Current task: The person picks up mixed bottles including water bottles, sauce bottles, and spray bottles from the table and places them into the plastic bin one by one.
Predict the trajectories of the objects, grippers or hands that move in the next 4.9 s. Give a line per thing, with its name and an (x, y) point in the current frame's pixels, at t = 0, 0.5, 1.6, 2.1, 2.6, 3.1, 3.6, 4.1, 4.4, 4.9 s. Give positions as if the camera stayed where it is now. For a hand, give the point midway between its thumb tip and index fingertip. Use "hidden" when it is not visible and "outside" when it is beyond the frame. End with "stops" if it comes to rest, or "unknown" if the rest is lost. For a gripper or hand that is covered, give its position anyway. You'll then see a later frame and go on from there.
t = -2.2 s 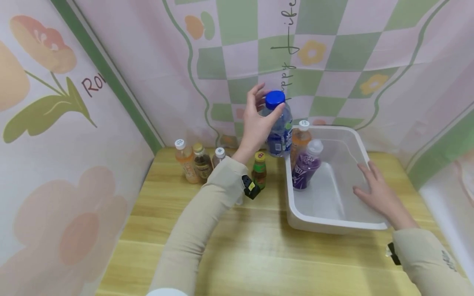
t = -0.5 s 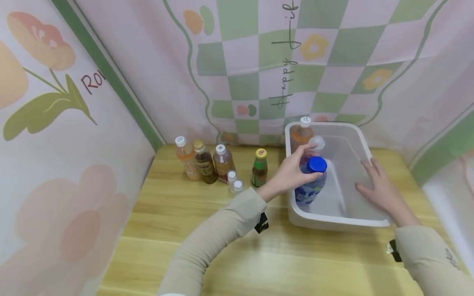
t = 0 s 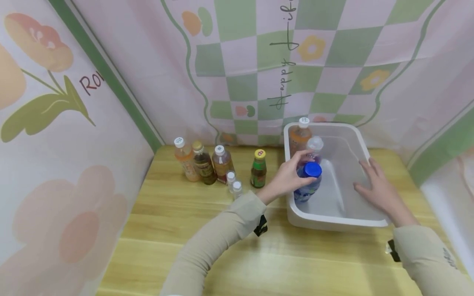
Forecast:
left hand: (324, 165) (322, 167) (324, 165) (321, 162) (319, 160) (306, 147) (276, 130) (232, 127) (211, 129) (205, 134)

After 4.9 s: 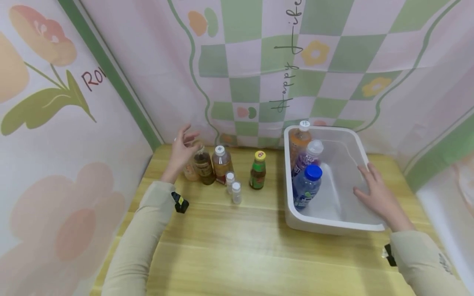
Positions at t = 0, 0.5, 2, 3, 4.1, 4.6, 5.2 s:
dark tea bottle with gold cap: (204, 164) (204, 164) (202, 166) (200, 155) (220, 139) (268, 141) (300, 164)
left hand: (206, 134) (207, 138) (203, 142) (199, 128) (222, 101) (277, 109) (321, 128)
right hand: (366, 176) (367, 176) (366, 176) (364, 177) (354, 176) stops

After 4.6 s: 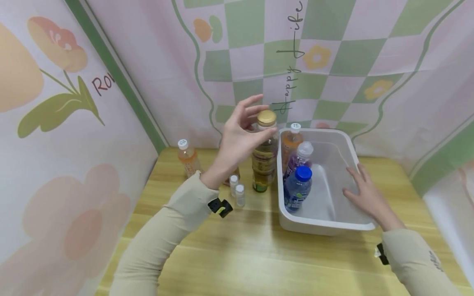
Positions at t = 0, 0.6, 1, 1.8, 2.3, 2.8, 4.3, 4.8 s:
dark tea bottle with gold cap: (264, 150) (298, 169) (306, 177) (302, 196) (299, 200) (297, 201) (299, 206) (298, 206)
left hand: (278, 113) (320, 132) (333, 144) (324, 176) (317, 187) (314, 190) (313, 195) (292, 174)

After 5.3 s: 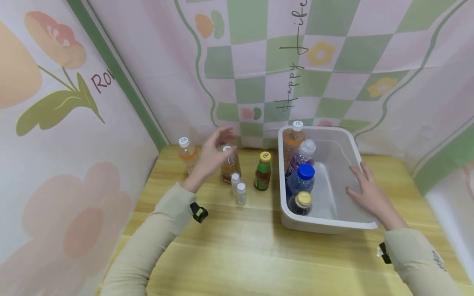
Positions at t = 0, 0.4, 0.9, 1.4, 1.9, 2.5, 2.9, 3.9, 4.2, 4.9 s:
pale orange bottle with white cap: (190, 156) (190, 156) (190, 156) (190, 156) (193, 160) (191, 159) (191, 148) (227, 112) (245, 108) (291, 102)
left hand: (245, 138) (206, 123) (191, 130) (192, 135) (195, 140) (189, 134) (185, 118) (219, 72) (238, 69) (284, 68)

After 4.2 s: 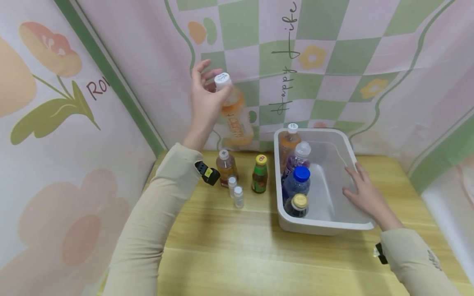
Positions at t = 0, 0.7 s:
pale orange bottle with white cap: (235, 111) (278, 105)
left hand: (231, 73) (275, 71)

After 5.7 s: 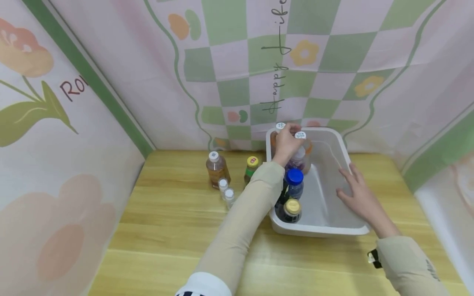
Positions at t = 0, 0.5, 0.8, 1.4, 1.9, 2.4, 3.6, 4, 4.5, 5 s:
left hand: (312, 132) (312, 132) (311, 131) (312, 127) (305, 119) (282, 114) (233, 127) (225, 136) (221, 144) (224, 150)

